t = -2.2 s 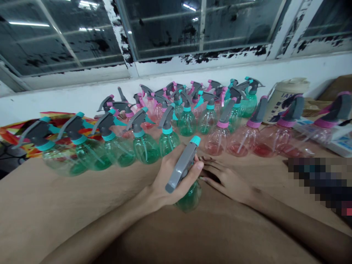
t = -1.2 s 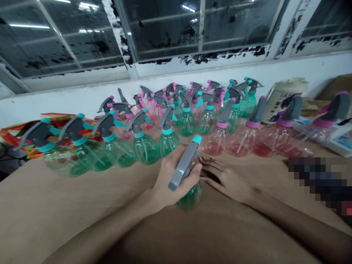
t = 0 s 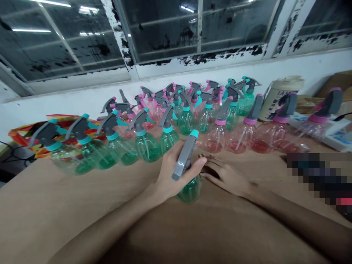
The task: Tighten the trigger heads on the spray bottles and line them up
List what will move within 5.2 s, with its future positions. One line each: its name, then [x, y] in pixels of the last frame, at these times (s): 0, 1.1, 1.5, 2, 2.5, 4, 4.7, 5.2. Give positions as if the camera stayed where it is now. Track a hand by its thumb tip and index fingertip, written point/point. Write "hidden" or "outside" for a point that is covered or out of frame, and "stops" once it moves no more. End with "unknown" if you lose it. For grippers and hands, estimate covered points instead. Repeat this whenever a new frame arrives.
green spray bottle with teal collar: [188, 175] [187, 177] [196, 153] [196, 140] [193, 136] [193, 129] stops
pink spray bottle with pink collar: [217, 133] [217, 133] [217, 133] [217, 133] [217, 133] [222, 148] [194, 197] [180, 187]
left hand: [204, 159]/[201, 145] [202, 173]/[189, 143] [180, 195]/[178, 176] [180, 197]/[179, 181] [180, 198]/[180, 181] [181, 205]/[183, 191] [212, 183]/[200, 150] [186, 166]/[192, 156]
right hand: [204, 175]/[198, 162] [185, 196]/[195, 172] [196, 165]/[205, 144] [195, 150]/[204, 132] [193, 145]/[205, 127] [213, 149]/[227, 141] [179, 214]/[190, 179] [197, 204]/[193, 170]

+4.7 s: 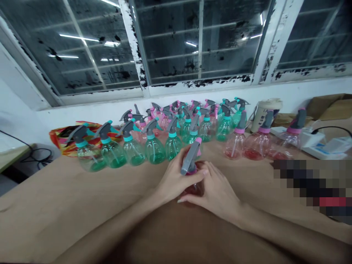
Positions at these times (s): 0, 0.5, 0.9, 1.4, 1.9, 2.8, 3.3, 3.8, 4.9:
pink spray bottle with pink collar: [192, 180] [182, 175] [182, 166] [182, 163] stops
left hand: [205, 171]/[198, 147] [186, 161]/[191, 154] [187, 154]/[192, 149] [187, 154]/[191, 151] [187, 153]/[190, 150] [188, 154]/[194, 148] [190, 152]/[191, 152] [188, 155]/[188, 155] [190, 152]/[191, 151]
right hand: [179, 199]/[190, 174] [195, 198]/[193, 169] [209, 180]/[204, 166] stops

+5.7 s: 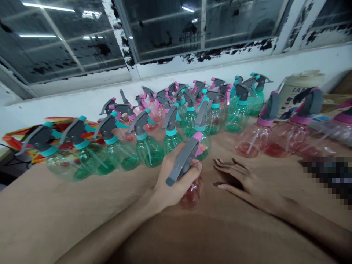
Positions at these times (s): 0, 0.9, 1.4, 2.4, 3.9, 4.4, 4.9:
pink spray bottle with pink collar: [188, 183] [188, 184] [189, 183] [214, 181] [227, 134] stops
pink spray bottle with pink collar: [256, 135] [256, 135] [256, 135] [256, 135] [256, 135] [254, 130] [262, 154]
left hand: [198, 163]/[202, 161] [197, 164]/[204, 155] [198, 165]/[201, 160] [238, 162]/[226, 141] [212, 198]/[214, 182] [211, 196]/[214, 180] [210, 189]/[213, 174]
right hand: [222, 187]/[215, 168] [222, 188]/[215, 168] [222, 187]/[215, 167] [211, 216]/[212, 171] [239, 142]/[250, 125] [254, 129]/[262, 116] [263, 158]/[275, 144]

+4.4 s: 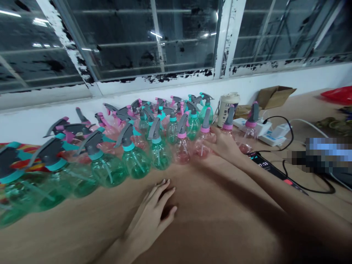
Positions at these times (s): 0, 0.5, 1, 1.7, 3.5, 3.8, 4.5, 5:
pink spray bottle with pink collar: [204, 139] [207, 159] [166, 204] [152, 206] [149, 204] stops
left hand: [172, 206]/[175, 190] [170, 199]/[172, 184] [179, 194]/[175, 166] [154, 186]/[156, 185] [153, 187]/[159, 177] unknown
right hand: [202, 140]/[207, 128] [204, 162]/[214, 150] [148, 233]/[165, 198] [178, 203]/[173, 184] [181, 200]/[174, 181] [181, 200]/[173, 181] [181, 200]/[173, 181] [182, 197]/[175, 184]

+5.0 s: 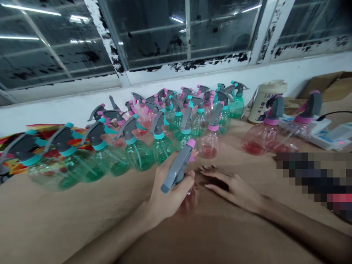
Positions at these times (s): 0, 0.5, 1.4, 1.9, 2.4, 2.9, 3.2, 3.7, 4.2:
pink spray bottle with pink collar: [184, 188] [185, 187] [184, 187] [185, 187] [185, 188] [185, 188] [190, 187] [241, 168] [239, 140]
left hand: [189, 172]/[194, 166] [191, 170]/[196, 158] [190, 170]/[195, 161] [191, 170]/[196, 157] [191, 169]/[195, 163] [195, 168]/[195, 156] [200, 173]/[196, 152] [210, 197]/[206, 171] [200, 190]/[202, 175]
right hand: [209, 188]/[201, 175] [208, 194]/[199, 180] [209, 193]/[201, 173] [210, 193]/[202, 173] [210, 192]/[202, 174] [197, 220]/[193, 174] [178, 215]/[181, 177] [235, 181]/[242, 158] [234, 146]/[244, 136]

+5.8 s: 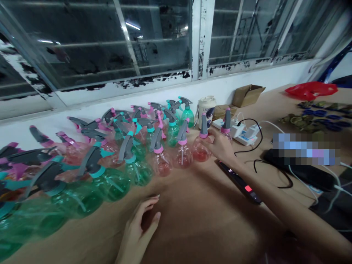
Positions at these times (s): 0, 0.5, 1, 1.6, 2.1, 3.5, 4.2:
pink spray bottle with pink collar: [202, 144] [206, 161] [177, 196] [145, 224] [141, 225] [139, 228] [138, 228]
left hand: [156, 212]/[157, 202] [178, 205]/[180, 195] [175, 203]/[169, 176] [130, 231]/[137, 209] [129, 217]/[135, 208] [129, 210]/[132, 212] [130, 210]/[135, 199]
right hand: [202, 139]/[203, 134] [206, 154]/[212, 148] [170, 202]/[177, 188] outside/[128, 227] [174, 202]/[170, 193] [170, 200]/[164, 192] [171, 200]/[165, 192]

